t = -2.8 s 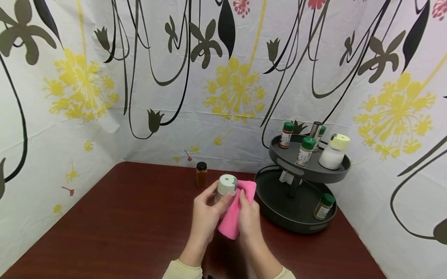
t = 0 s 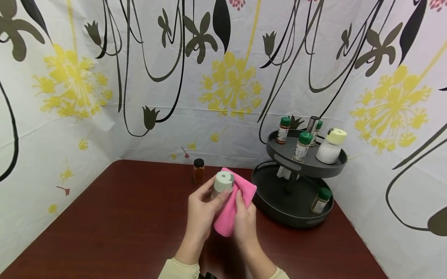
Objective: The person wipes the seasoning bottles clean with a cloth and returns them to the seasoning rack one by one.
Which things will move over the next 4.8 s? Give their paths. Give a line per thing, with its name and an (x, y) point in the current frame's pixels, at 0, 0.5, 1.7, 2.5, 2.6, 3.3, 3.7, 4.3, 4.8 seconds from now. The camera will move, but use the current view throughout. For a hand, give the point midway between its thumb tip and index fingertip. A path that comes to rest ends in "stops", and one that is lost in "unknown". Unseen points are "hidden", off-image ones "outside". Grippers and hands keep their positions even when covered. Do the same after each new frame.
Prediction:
pink cleaning cloth: (233, 201) (238, 187) (235, 195) (237, 188) (235, 201) (238, 192) (237, 200) (234, 208) (240, 189)
right hand: (240, 186) (243, 178) (238, 183) (241, 179) (238, 190) (243, 181) (245, 180) (242, 189) (246, 174)

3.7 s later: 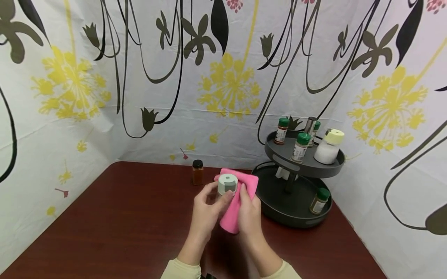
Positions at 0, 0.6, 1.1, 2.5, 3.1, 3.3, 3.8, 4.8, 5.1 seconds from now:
pink cleaning cloth: (236, 201) (232, 208) (239, 189) (240, 179) (240, 187) (238, 185) (239, 194) (241, 181) (234, 200)
left hand: (233, 187) (230, 185) (235, 185) (234, 182) (235, 182) (233, 182) (228, 180) (233, 181) (229, 179)
right hand: (244, 181) (240, 189) (245, 175) (245, 166) (246, 172) (244, 173) (247, 176) (246, 168) (239, 182)

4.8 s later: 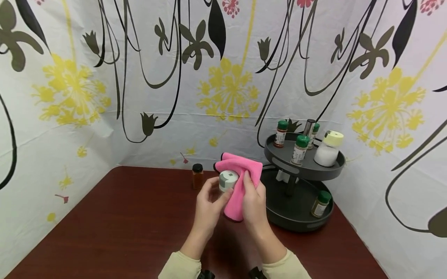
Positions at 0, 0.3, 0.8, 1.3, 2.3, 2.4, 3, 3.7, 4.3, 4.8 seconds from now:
white seasoning shaker with pale green lid: (227, 187) (224, 190) (226, 187) (223, 192) (222, 184) (222, 184) (219, 185) (215, 183) (222, 185) (225, 187)
pink cleaning cloth: (240, 184) (234, 203) (238, 183) (233, 206) (232, 192) (234, 180) (229, 190) (232, 203) (238, 204) (242, 203)
left hand: (232, 184) (228, 183) (230, 183) (228, 182) (226, 180) (227, 180) (224, 181) (217, 174) (226, 180) (229, 182)
right hand: (245, 171) (239, 185) (244, 170) (240, 185) (238, 173) (239, 165) (234, 172) (240, 184) (250, 187) (248, 185)

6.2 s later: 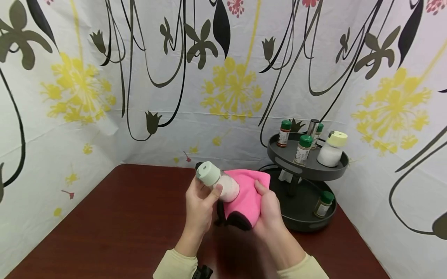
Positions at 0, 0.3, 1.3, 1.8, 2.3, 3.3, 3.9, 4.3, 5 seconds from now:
pink cleaning cloth: hidden (234, 210) (238, 206) (242, 208) (246, 206) hidden (246, 201) (242, 211) (240, 210)

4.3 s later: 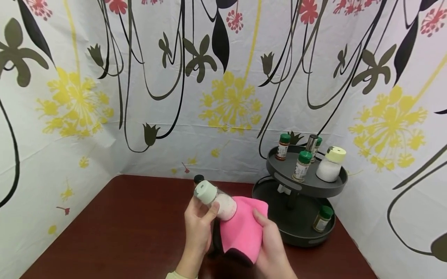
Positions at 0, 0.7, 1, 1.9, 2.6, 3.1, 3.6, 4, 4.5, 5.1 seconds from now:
white seasoning shaker with pale green lid: (215, 200) (216, 199) (219, 202) (216, 200) (212, 197) (215, 197) (219, 201) (219, 197) (203, 204) (194, 215)
pink cleaning cloth: (242, 228) (239, 228) (242, 214) (235, 229) (240, 224) (233, 228) (239, 219) (237, 227) (251, 224) (258, 232)
left hand: (219, 194) (219, 194) (221, 195) (220, 194) (216, 193) (219, 192) (222, 194) (221, 192) (207, 198) (200, 210)
right hand: (255, 203) (253, 202) (250, 196) (247, 201) (251, 199) (245, 202) (249, 195) (248, 201) (267, 202) (274, 211)

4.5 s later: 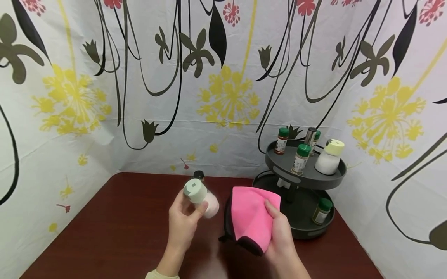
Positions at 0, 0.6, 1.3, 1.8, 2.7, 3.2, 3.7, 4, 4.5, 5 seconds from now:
white seasoning shaker with pale green lid: (202, 198) (194, 210) (240, 183) (258, 177) (262, 181) stops
pink cleaning cloth: (251, 218) (258, 226) (266, 239) (274, 246) (270, 245) (267, 227) (262, 224) (261, 219) (251, 213) (255, 220)
left hand: (206, 193) (200, 205) (245, 179) (262, 173) (264, 171) (228, 171) (187, 195) (179, 206) (191, 185) (202, 178)
right hand: (266, 196) (273, 205) (283, 218) (290, 228) (287, 227) (283, 208) (278, 204) (275, 199) (262, 195) (264, 202)

